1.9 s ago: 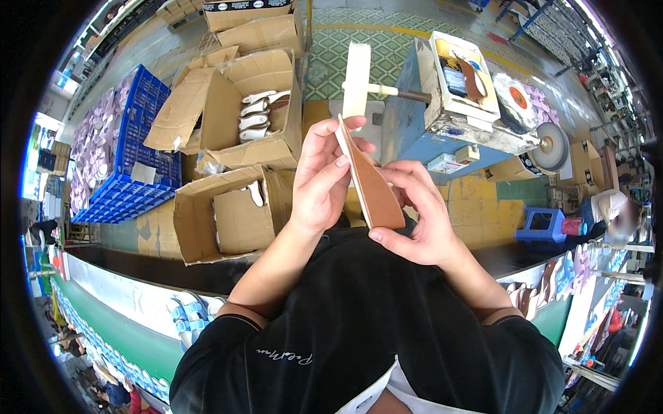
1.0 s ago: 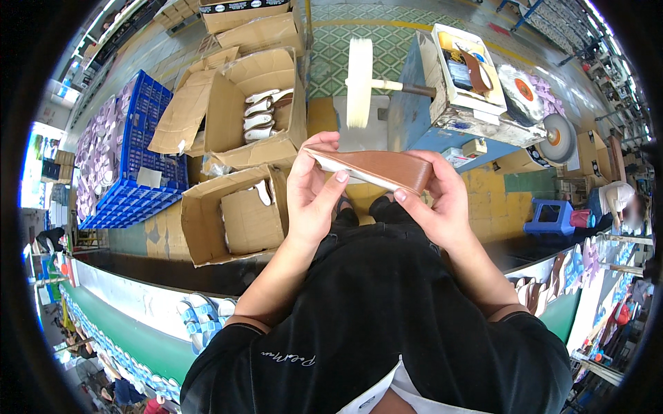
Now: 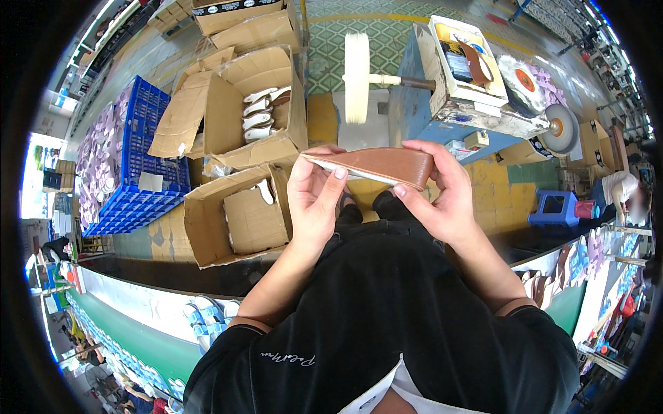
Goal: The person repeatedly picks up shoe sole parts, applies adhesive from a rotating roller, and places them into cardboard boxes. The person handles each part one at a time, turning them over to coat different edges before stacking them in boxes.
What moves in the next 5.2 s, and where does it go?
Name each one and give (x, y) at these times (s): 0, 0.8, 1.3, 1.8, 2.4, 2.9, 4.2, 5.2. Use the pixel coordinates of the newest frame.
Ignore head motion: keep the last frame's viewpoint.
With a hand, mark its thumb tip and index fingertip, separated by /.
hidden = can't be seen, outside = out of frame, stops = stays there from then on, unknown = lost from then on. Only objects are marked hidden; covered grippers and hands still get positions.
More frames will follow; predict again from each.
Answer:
brown and white wedge sole: (375, 166) (358, 158) (354, 145) (351, 134) (354, 134) (357, 139) (376, 194) (344, 186)
left hand: (342, 171)/(336, 152) (335, 158)/(331, 148) (339, 140)/(342, 136) (343, 129)/(343, 124) (343, 129)/(347, 127) (346, 136)/(352, 132) (361, 174)/(342, 139) (328, 170)/(364, 148)
right hand: (400, 187)/(408, 145) (372, 183)/(371, 153) (355, 159)/(353, 160) (355, 143)/(349, 145) (355, 141)/(352, 145) (356, 152)/(363, 155) (384, 222)/(383, 177) (379, 225)/(389, 170)

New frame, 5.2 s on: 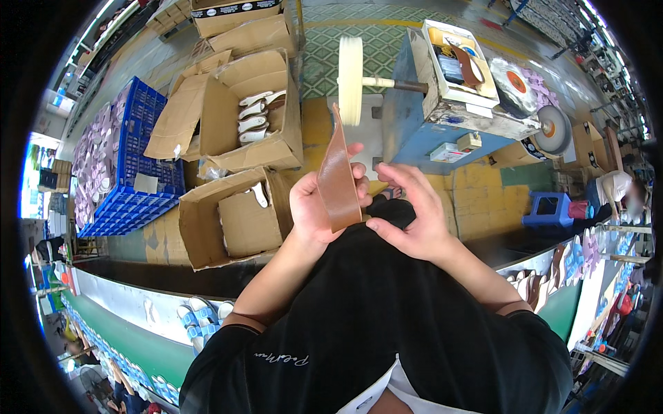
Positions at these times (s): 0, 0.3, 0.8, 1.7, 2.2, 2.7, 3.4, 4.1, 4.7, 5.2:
brown and white wedge sole: (338, 181) (328, 180) (340, 184) (396, 116) (457, 54) (459, 65) stops
brown and white wedge sole: (468, 68) (468, 68) (468, 68) (458, 58) (491, 83) (485, 118) (352, 168) (353, 166) (356, 173) (357, 176)
left hand: (322, 167)/(358, 146) (316, 167)/(360, 150) (328, 175)/(371, 158) (391, 135)/(397, 113) (456, 70)/(449, 54) (444, 98)/(432, 81) (364, 185)/(363, 164) (368, 183)/(358, 160) (370, 190)/(363, 167) (372, 195)/(363, 166)
right hand: (372, 221)/(382, 167) (374, 212)/(377, 175) (380, 206)/(384, 173) (460, 67)/(473, 69) (501, 100)/(499, 98) (495, 140)/(491, 138) (372, 198)/(376, 174) (381, 190)/(381, 182) (384, 197)/(384, 192) (384, 198)/(385, 194)

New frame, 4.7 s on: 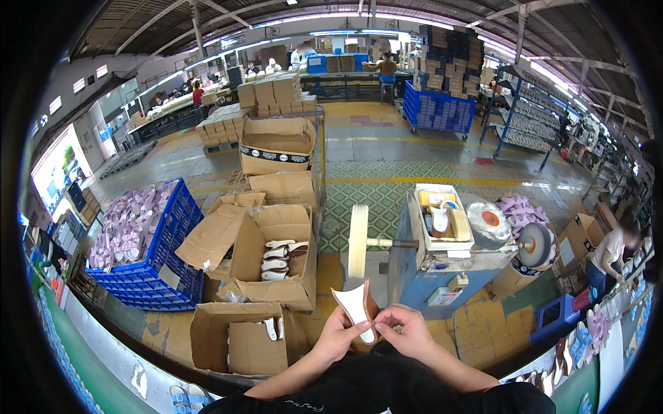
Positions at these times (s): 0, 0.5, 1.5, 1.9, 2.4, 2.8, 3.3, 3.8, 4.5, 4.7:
brown and white wedge sole: (357, 309) (358, 310) (351, 300) (344, 279) (341, 285) (342, 286) (343, 286) (345, 290) (351, 294) (355, 297)
left hand: (368, 322)/(363, 306) (368, 325)/(363, 305) (357, 314)/(356, 296) (348, 298)/(354, 274) (353, 307)/(348, 276) (352, 308)/(348, 280) (352, 309)/(349, 286) (354, 310)/(352, 288) (361, 306)/(360, 291) (365, 306)/(363, 291)
right hand: (377, 326)/(377, 322) (377, 326)/(378, 323) (381, 317)/(381, 311) (372, 301)/(368, 290) (367, 309)/(367, 303) (369, 312)/(372, 307) (369, 311)/(366, 303) (375, 314)/(375, 309) stops

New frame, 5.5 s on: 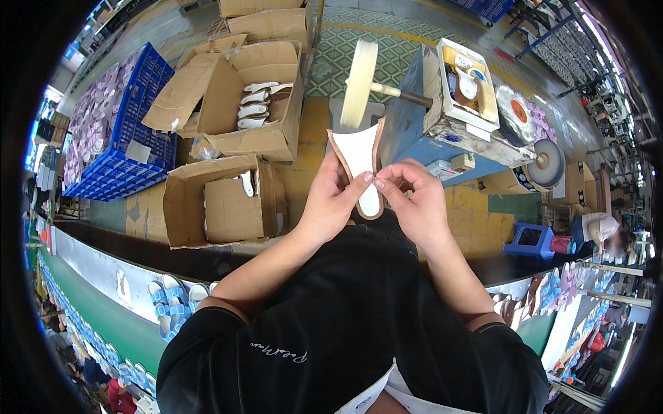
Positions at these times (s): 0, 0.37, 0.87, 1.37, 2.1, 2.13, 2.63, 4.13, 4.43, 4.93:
brown and white wedge sole: (359, 162) (361, 165) (361, 166) (358, 163) (359, 174) (359, 175) (350, 154) (351, 165) (355, 162) (345, 158)
left hand: (369, 173)/(360, 148) (372, 175)/(361, 148) (369, 178)/(352, 152) (361, 172)/(354, 146) (332, 163)/(346, 139) (332, 164)/(346, 139) (345, 164)/(341, 146) (336, 159)/(344, 147) (332, 153)/(347, 138) (336, 157)/(336, 146)
right hand: (379, 183)/(381, 179) (379, 184)/(382, 180) (377, 185)/(379, 184) (379, 181)/(380, 182) (414, 173)/(414, 171) (417, 173)/(417, 170) (374, 183)/(378, 180) (359, 192)/(380, 151) (352, 204)/(369, 164) (346, 170)/(351, 167)

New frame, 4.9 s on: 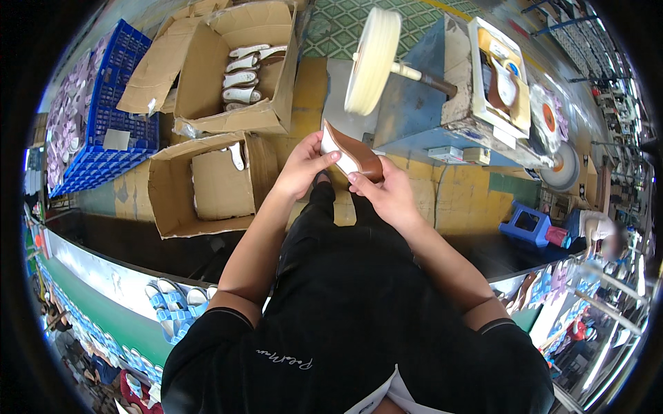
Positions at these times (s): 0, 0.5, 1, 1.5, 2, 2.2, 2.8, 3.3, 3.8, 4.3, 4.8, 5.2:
brown and white wedge sole: (350, 154) (347, 125) (344, 119) (350, 122) (363, 131) (358, 126) (379, 169) (363, 149) (345, 121) (333, 108) (355, 130) (332, 116)
left hand: (339, 153)/(338, 135) (342, 120)/(344, 109) (340, 113)/(342, 106) (342, 116)/(346, 110) (348, 121)/(354, 117) (346, 118)/(353, 114) (364, 171)/(360, 127) (350, 148)/(346, 116) (339, 115)/(334, 102) (332, 103)/(331, 92) (344, 123)/(344, 114) (334, 113)/(331, 104)
right hand: (352, 174)/(357, 166) (350, 133)/(354, 134) (347, 126)/(350, 127) (349, 126)/(353, 129) (357, 128)/(363, 128) (352, 127)/(360, 127) (369, 222)/(391, 186) (362, 189)/(374, 165) (350, 130)/(349, 134) (337, 121)/(336, 125) (353, 137)/(359, 136) (344, 122)/(345, 125)

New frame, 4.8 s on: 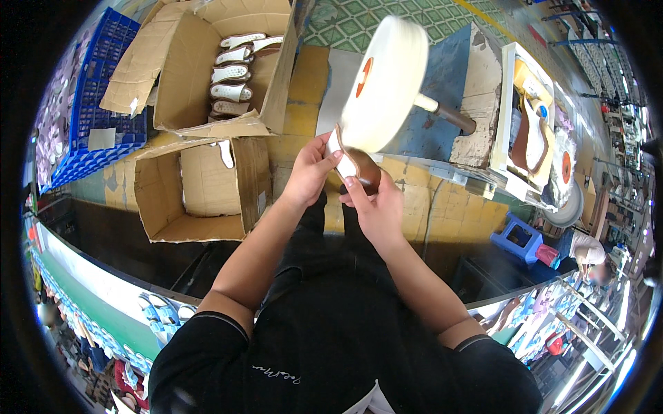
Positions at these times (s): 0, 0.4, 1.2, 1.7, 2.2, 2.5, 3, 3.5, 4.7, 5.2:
brown and white wedge sole: (352, 161) (329, 135) (357, 158) (377, 246) (383, 327) (394, 336) (401, 341) (397, 314) (383, 325) (376, 311)
left hand: (341, 151)/(342, 135) (331, 130)/(328, 117) (343, 146)/(348, 135) (353, 245)/(339, 192) (354, 335)/(317, 324) (360, 346)/(315, 339) (369, 345)/(325, 346) (360, 325)/(340, 312) (358, 342)/(379, 321) (348, 324)/(334, 295)
right hand: (349, 177)/(356, 171) (341, 149)/(342, 148) (350, 170)/(360, 163) (371, 280)/(394, 256) (388, 334)/(420, 312) (405, 341)/(461, 315) (411, 341)/(468, 327) (408, 321)/(458, 295) (395, 331)/(426, 308) (388, 326)/(422, 295)

